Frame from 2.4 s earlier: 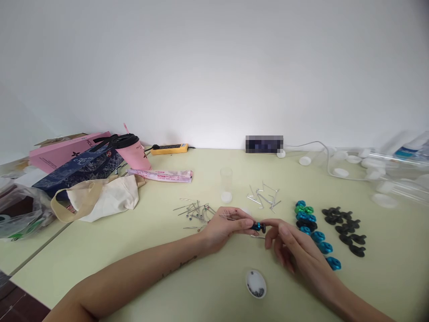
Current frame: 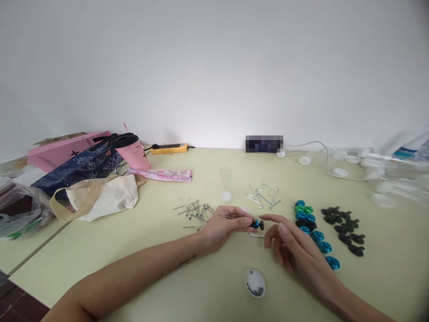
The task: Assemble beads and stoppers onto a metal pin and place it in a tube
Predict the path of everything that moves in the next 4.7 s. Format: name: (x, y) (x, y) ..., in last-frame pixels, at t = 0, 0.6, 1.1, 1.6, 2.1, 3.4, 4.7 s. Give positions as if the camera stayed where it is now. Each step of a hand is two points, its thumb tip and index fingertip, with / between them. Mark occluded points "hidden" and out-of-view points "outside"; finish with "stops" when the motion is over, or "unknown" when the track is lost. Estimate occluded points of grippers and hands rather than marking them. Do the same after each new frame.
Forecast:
metal pin with blue and black beads: (256, 224) (256, 224) (259, 232) (258, 229) (258, 227) stops
right hand: (278, 225)/(261, 218) (268, 231)/(261, 218) (264, 235)/(262, 238) (272, 227)/(260, 226) (275, 225)/(261, 221) (276, 225)/(261, 227) (276, 224)/(262, 222)

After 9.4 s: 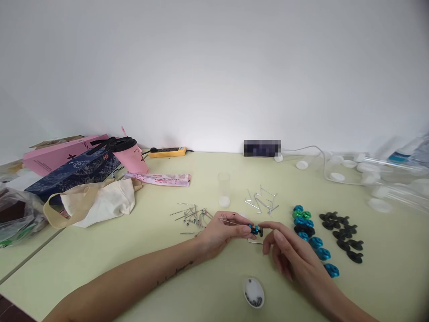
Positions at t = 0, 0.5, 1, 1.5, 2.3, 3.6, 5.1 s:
right hand: (273, 231)/(260, 224) (274, 232)/(260, 224) (274, 232)/(260, 223) (274, 231)/(259, 222) (274, 231)/(259, 222) (263, 240)/(264, 248) (277, 231)/(259, 227)

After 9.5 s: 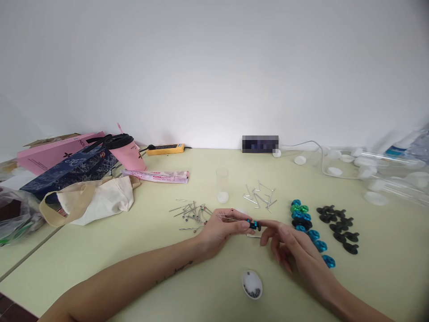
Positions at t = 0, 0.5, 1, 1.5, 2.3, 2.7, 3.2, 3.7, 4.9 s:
metal pin with blue and black beads: (253, 224) (253, 225) (253, 225) (253, 224) (255, 229) (256, 236) (254, 238) (248, 225) (245, 225)
left hand: (251, 225)/(250, 220) (251, 225)/(250, 220) (250, 224)/(250, 220) (251, 225)/(250, 221) (254, 231)/(254, 225) (259, 243)/(261, 231) (261, 250)/(257, 240) (251, 226)/(260, 226) (252, 231)/(249, 228)
right hand: (277, 225)/(257, 220) (277, 224)/(257, 219) (277, 223)/(257, 220) (278, 224)/(257, 226) (264, 233)/(262, 246) (263, 236)/(270, 262) (261, 241)/(267, 265) (262, 237)/(267, 261) (265, 232)/(255, 221)

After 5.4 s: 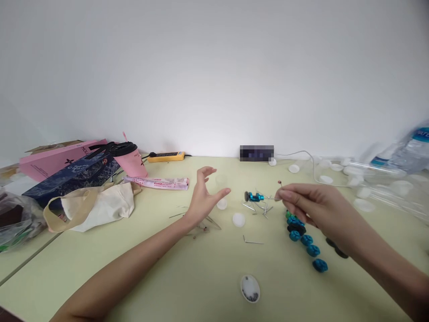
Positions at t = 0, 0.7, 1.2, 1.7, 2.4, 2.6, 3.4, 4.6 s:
metal pin with blue and black beads: (255, 197) (256, 193) (241, 203) (230, 234) (226, 195) (226, 196) hidden (233, 196)
clear plastic tube with white base: (221, 191) (234, 194) (231, 201) (241, 228) (225, 188) (225, 189) (237, 198) (231, 185)
silver hex key: (253, 242) (253, 242) (253, 242) (253, 242) (253, 242) (253, 242) (276, 190) hidden
left hand: (227, 187)/(215, 171) (256, 204)/(250, 188) (261, 213)/(258, 195) (269, 225)/(264, 210) (234, 183)/(225, 173) (234, 187)/(226, 175) (244, 200)/(248, 201) (235, 184)/(239, 174)
right hand: (278, 191)/(289, 211) (287, 189)/(273, 183) (282, 209)/(257, 199) (269, 233)/(258, 242) (274, 220)/(268, 224) (273, 240)/(266, 247) (290, 194)/(288, 199) (243, 233)/(233, 215)

